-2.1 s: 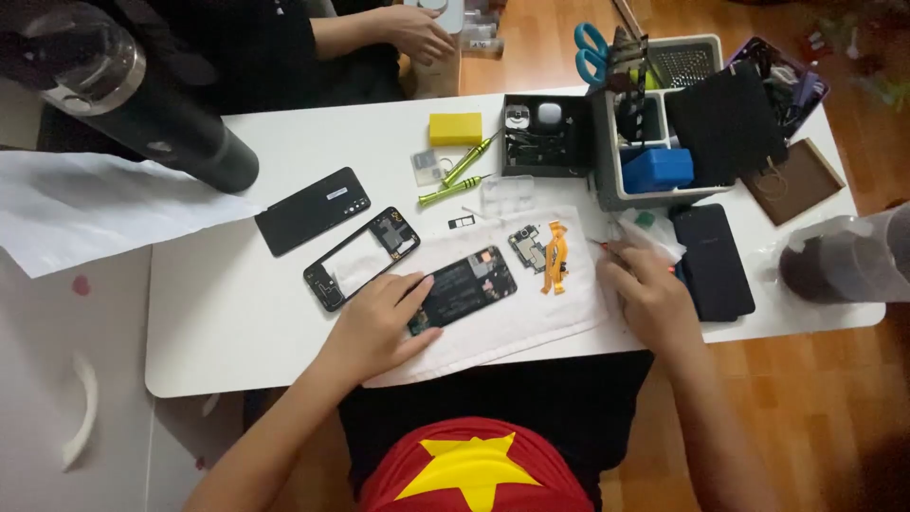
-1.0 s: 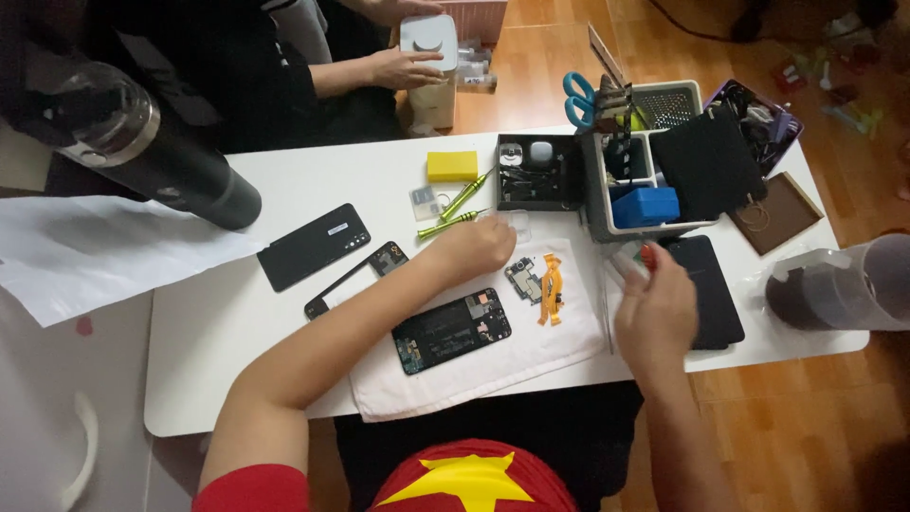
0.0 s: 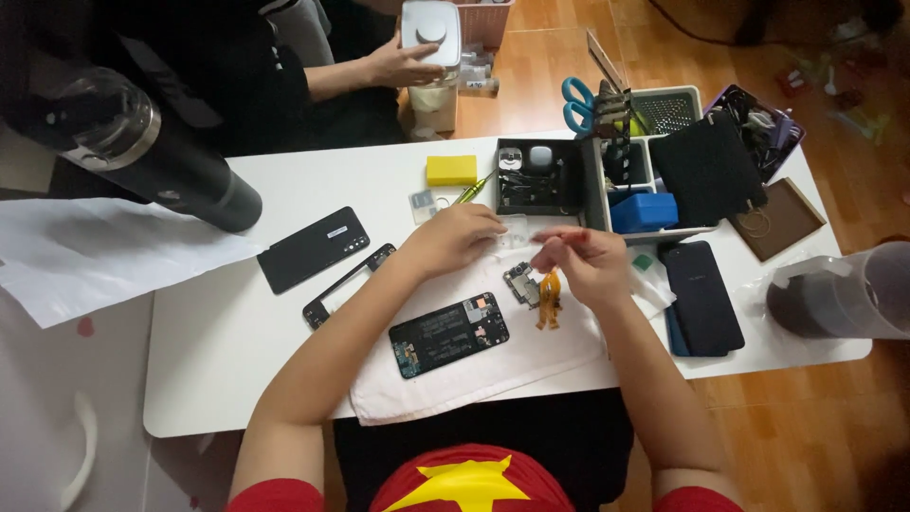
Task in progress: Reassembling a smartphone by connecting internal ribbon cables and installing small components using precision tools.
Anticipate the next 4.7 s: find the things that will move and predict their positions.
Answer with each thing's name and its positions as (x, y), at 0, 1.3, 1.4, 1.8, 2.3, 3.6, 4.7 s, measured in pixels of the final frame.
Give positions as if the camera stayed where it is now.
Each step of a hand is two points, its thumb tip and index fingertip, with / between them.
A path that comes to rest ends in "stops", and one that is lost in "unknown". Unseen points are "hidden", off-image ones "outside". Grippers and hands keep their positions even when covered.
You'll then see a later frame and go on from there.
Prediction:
red precision screwdriver: (560, 238) (537, 227) (537, 228) (540, 226) (552, 226) (455, 332) (449, 332)
left hand: (491, 241)/(504, 236) (491, 241)/(503, 234) (490, 242)/(503, 234) (489, 241)/(501, 234) (480, 242)/(489, 243) (405, 378)/(401, 356) (406, 376)/(404, 352)
right hand: (548, 240)/(536, 243) (532, 223)/(527, 221) (532, 222)/(527, 220) (536, 221)/(528, 221) (556, 213)/(538, 221) (456, 326)/(445, 326) (447, 328)/(438, 325)

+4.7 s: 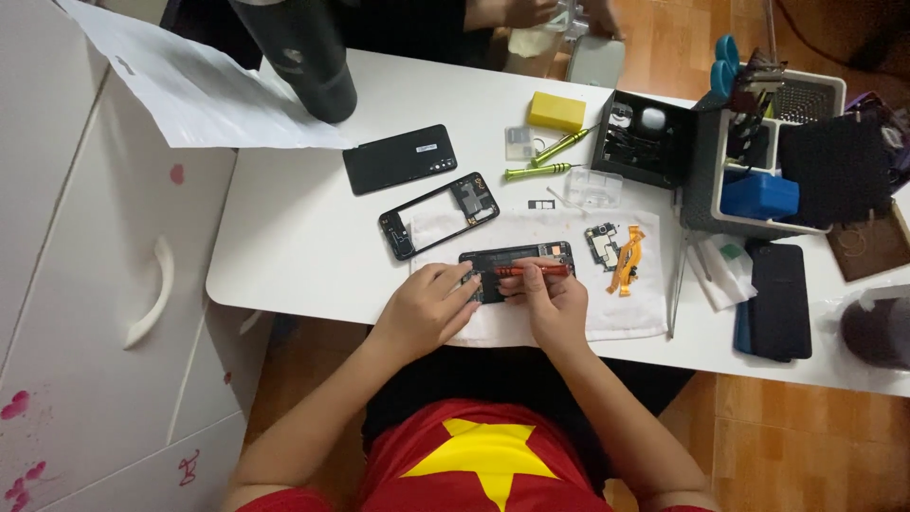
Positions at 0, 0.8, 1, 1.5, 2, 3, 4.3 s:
red precision screwdriver: (528, 270) (530, 273) (530, 279) (524, 284) (518, 274) (518, 273) (500, 260)
right hand: (530, 266)/(516, 262) (532, 270)/(518, 266) (524, 278)/(515, 273) (515, 283)/(505, 281) (510, 275)/(505, 275) (506, 272)/(503, 274) (486, 259)/(494, 264)

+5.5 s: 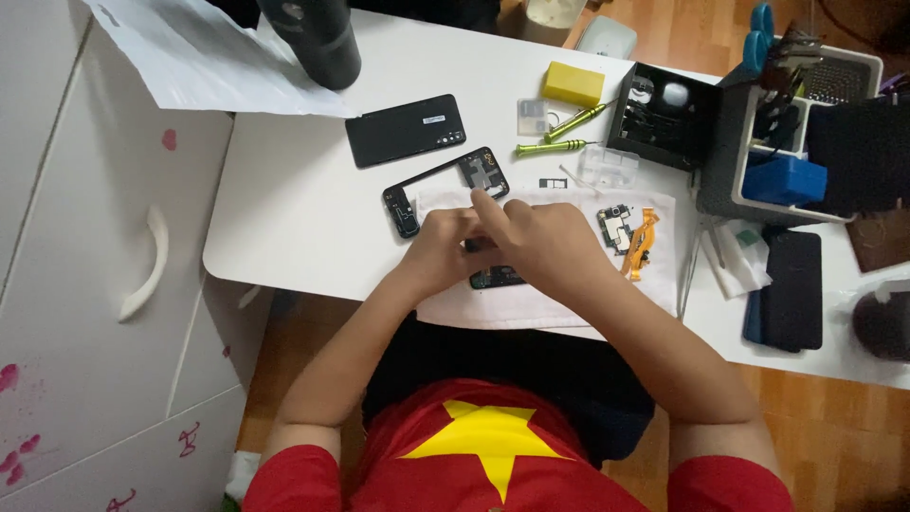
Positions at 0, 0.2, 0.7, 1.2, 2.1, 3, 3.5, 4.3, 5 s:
red precision screwdriver: hidden hidden hidden hidden hidden hidden (489, 250) (669, 245) (649, 208)
left hand: (508, 258)/(507, 241) (494, 249)/(494, 241) (495, 254)/(488, 254) (499, 246)/(494, 253) (498, 241)/(493, 245) (503, 250)/(500, 253) (492, 249)/(489, 264) (510, 296)/(508, 225) (594, 217)/(602, 180)
right hand: (506, 232)/(493, 212) (485, 242)/(484, 226) (495, 243)/(486, 230) (488, 235)/(507, 228) (510, 236)/(508, 232) (510, 240)/(512, 231) (480, 257)/(492, 247) (683, 243)/(675, 240) (651, 203)/(644, 202)

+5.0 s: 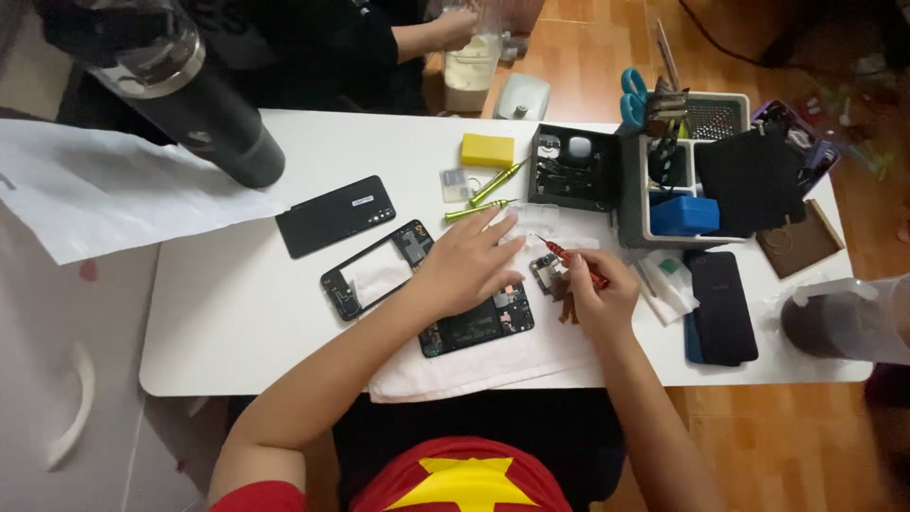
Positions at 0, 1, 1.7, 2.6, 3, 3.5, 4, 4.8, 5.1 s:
red precision screwdriver: (572, 260) (569, 241) (574, 261) (486, 342) stops
left hand: (522, 277)/(524, 241) (516, 281)/(511, 233) (498, 249)/(494, 208) (420, 355)/(423, 337) (419, 352)/(424, 336) (421, 354)/(425, 335) stops
right hand: (572, 256)/(566, 255) (573, 231)/(564, 234) (579, 251)/(569, 254) (488, 332)/(479, 335) stops

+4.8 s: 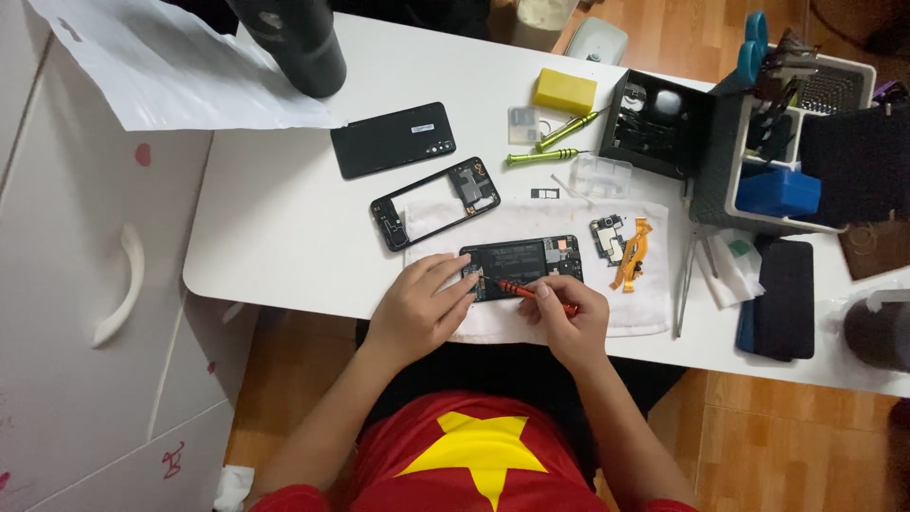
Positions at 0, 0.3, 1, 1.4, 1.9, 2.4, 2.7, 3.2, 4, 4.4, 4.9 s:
left hand: (472, 294)/(479, 277) (474, 296)/(478, 275) (475, 297)/(480, 273) (474, 296)/(479, 272) (481, 309)/(488, 280) (481, 308)/(487, 280) (479, 307)/(484, 283) (478, 289)/(490, 271) (485, 281)/(485, 277) stops

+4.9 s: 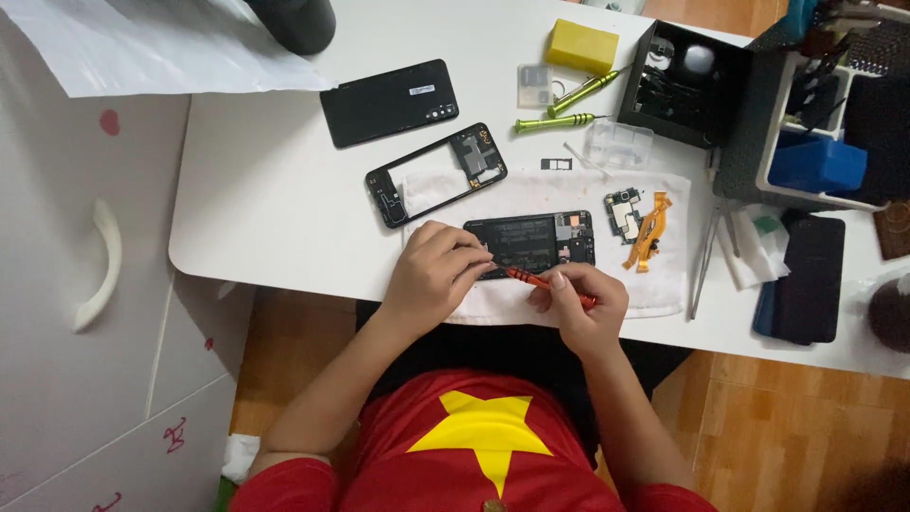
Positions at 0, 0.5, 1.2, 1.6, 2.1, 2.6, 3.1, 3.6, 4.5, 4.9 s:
red precision screwdriver: (545, 284) (544, 283) (546, 282) (547, 284) (545, 284) (547, 283) (545, 280) (552, 272) (585, 269) (572, 273)
left hand: (487, 260)/(490, 257) (489, 261)/(490, 259) (490, 261)/(490, 261) (489, 261)/(492, 257) (489, 263)/(492, 258) (492, 265)/(492, 252) (490, 283)/(479, 246) (486, 280)/(481, 241) (505, 290)/(506, 286) (511, 287)/(511, 285)
right hand: (553, 274)/(540, 279) (554, 274)/(539, 277) (551, 270)/(538, 276) (554, 271)/(540, 276) (551, 273)/(538, 279) (555, 271)/(540, 276) (553, 269)/(539, 274) (559, 264)/(545, 263) (583, 263)/(571, 272) (568, 266)/(561, 273)

